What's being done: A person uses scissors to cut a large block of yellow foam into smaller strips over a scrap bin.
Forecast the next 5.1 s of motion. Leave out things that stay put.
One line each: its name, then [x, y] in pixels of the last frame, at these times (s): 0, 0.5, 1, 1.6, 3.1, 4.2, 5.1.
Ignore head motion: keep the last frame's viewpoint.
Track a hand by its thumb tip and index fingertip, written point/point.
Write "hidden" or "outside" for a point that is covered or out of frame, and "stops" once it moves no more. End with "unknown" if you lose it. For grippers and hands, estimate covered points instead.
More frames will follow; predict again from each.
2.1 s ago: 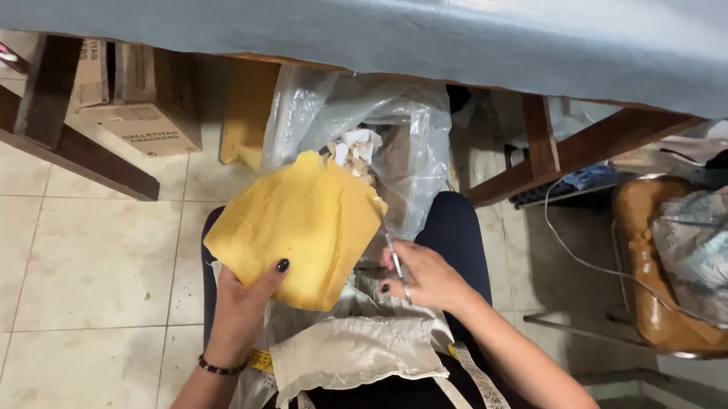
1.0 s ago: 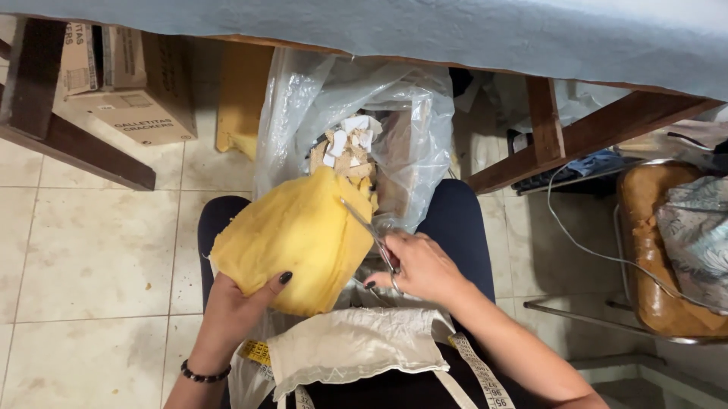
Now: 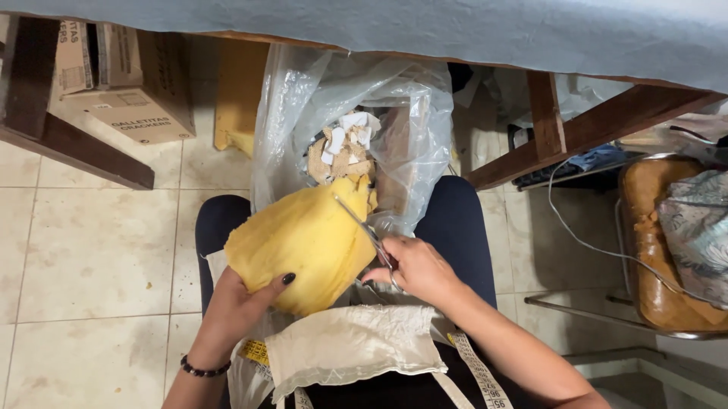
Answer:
yellow foam block: [299, 244] [298, 250] [317, 260] [320, 269] [321, 256] [321, 263] [309, 267]
metal scissors: [373, 240] [399, 241] [377, 245] [382, 256] [379, 253] [386, 241] [375, 254]
left hand: [288, 278]/[280, 240] [276, 273]/[266, 229] [294, 277]/[277, 224] [300, 258]/[294, 234] [312, 234]/[303, 191] [328, 236]/[316, 211] [330, 245]/[328, 213]
right hand: [364, 281]/[399, 263] [394, 280]/[406, 263] [376, 285]/[382, 277] [386, 310]/[399, 267] [370, 294]/[391, 287] [384, 278]/[402, 273] [372, 294]/[391, 279]

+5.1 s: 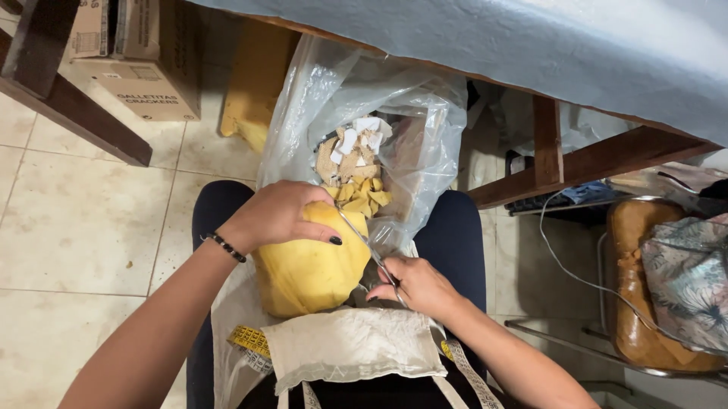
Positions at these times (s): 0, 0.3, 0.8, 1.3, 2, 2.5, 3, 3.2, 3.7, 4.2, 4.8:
yellow foam block: [311, 260] [304, 254] [310, 252] [303, 253] [313, 253] [300, 254] [318, 267] [318, 265] [312, 259] [348, 198] [342, 211]
metal scissors: [375, 256] [395, 244] [367, 251] [378, 251] [370, 257] [388, 256] [375, 265] [366, 257] [382, 245] [417, 213] [408, 221]
left hand: [335, 240]/[335, 209] [319, 230]/[323, 199] [322, 220]/[321, 193] [315, 219]/[311, 200] [325, 217]/[319, 201] [311, 217]/[308, 198] [332, 246]/[335, 216] [329, 243]/[331, 212] [321, 232]/[323, 205] [371, 260]/[375, 248] [328, 259]/[325, 224]
right hand: [368, 295]/[387, 283] [390, 285]/[406, 278] [357, 295]/[379, 277] [373, 292]/[389, 289] [360, 294]/[384, 282] [378, 300]/[398, 296] [361, 313]/[382, 270] [358, 299]/[382, 278] [377, 283]/[393, 279] [396, 221]/[398, 234] [376, 231]/[369, 214]

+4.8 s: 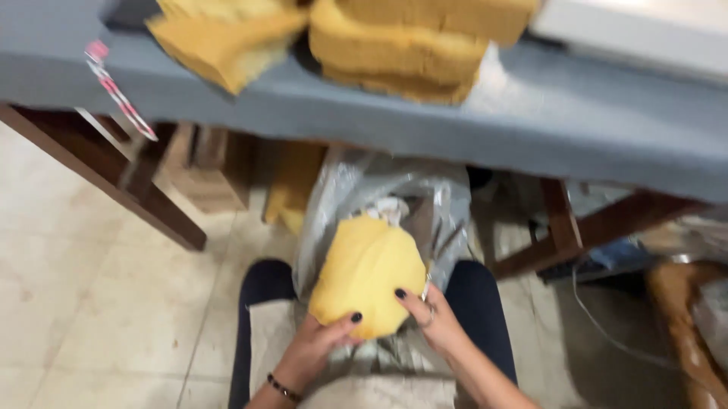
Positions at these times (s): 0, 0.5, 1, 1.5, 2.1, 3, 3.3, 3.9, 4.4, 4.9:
yellow foam block: [367, 276] [337, 268] [346, 276] [346, 291] [338, 290] [330, 294] [350, 320] [335, 310] [345, 326] [330, 312]
metal scissors: [427, 284] [417, 322] [402, 296] [407, 306] [409, 298] [413, 305] [410, 313] [406, 307] [405, 315] [410, 314]
left hand: [356, 319]/[353, 290] [340, 311]/[323, 282] [354, 319]/[335, 290] [342, 334]/[328, 302] [333, 333]/[322, 299] [314, 320]/[307, 283] [327, 336]/[324, 299] [309, 307]/[308, 287] [323, 305]/[323, 287] [309, 289]/[308, 276]
right hand: [398, 293]/[391, 279] [400, 344]/[409, 336] [385, 321]/[397, 331] [393, 341]/[415, 322] [405, 334]/[422, 335] [405, 343]/[428, 338] [404, 356]/[415, 332] [400, 347]/[420, 348] [403, 366]/[420, 334] [408, 359]/[426, 352]

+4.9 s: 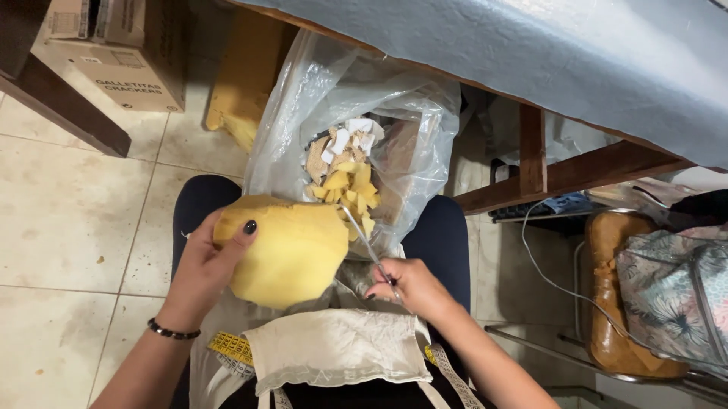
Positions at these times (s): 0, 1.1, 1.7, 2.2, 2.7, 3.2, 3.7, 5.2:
yellow foam block: [283, 250] [282, 250] [294, 259] [283, 259] [303, 254] [282, 242] [299, 243] [292, 232]
metal scissors: [371, 251] [388, 277] [357, 258] [372, 253] [364, 258] [378, 254] [366, 259] [363, 265]
left hand: [257, 223]/[257, 206] [254, 223]/[254, 205] [269, 229]/[267, 216] [261, 222]/[260, 214] [273, 240]/[269, 217] [247, 229]/[243, 212] [266, 245]/[263, 216] [283, 252]/[259, 231]
right hand: [365, 296]/[384, 290] [368, 311]/[381, 277] [353, 298]/[372, 288] [370, 298]/[387, 290] [351, 303]/[367, 286] [367, 298]/[380, 279] [351, 293]/[374, 284] [350, 317]/[364, 280]

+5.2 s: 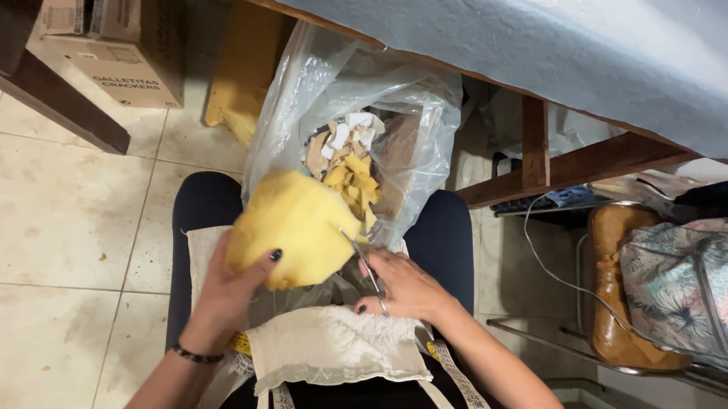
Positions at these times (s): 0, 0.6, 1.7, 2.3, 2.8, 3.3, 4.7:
yellow foam block: [292, 229] [279, 224] [303, 246] [309, 247] [313, 267] [304, 260] [340, 240]
metal scissors: [364, 261] [371, 250] [367, 260] [364, 260] [365, 257] [364, 242] [393, 215]
left hand: [284, 250]/[259, 228] [259, 251]/[243, 223] [290, 262]/[273, 236] [296, 258]/[277, 232] [301, 291]/[281, 236] [300, 274]/[272, 227] [388, 36]/outside
right hand: [352, 313]/[365, 277] [365, 292]/[378, 276] [363, 311]/[376, 274] [345, 299]/[366, 295] [353, 316]/[366, 280] [358, 284]/[375, 282] [371, 249]/[379, 251]

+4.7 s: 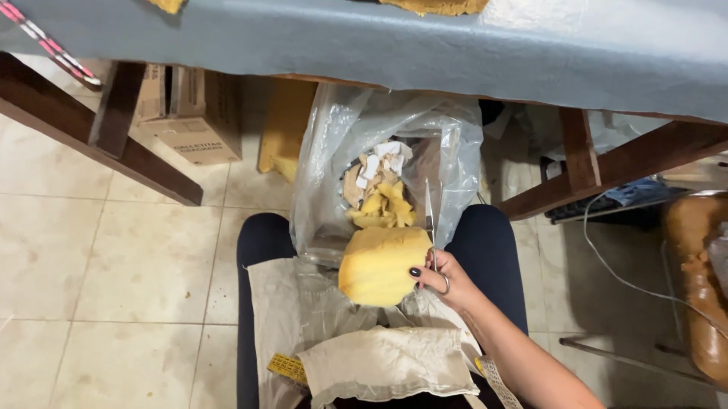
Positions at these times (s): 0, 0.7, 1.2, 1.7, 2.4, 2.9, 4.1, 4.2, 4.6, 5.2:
yellow foam block: [383, 265] [385, 267] [385, 272] [390, 264] [367, 261] [339, 268] [340, 273] [338, 271] [340, 270] [350, 270]
metal scissors: [432, 236] [433, 233] [432, 238] [442, 235] [427, 242] [406, 279] [394, 279] [391, 276] [407, 272] [398, 274]
left hand: [391, 85]/[379, 16] [252, 166]/[228, 110] unknown
right hand: [413, 271]/[423, 273] [414, 273]/[419, 273] [411, 275]/[416, 284] [421, 271]/[427, 272] [405, 267]/[407, 245] [399, 328]/[417, 295] [395, 331]/[407, 306] [388, 322]/[404, 309] [402, 314]/[417, 302] [391, 307]/[411, 298]

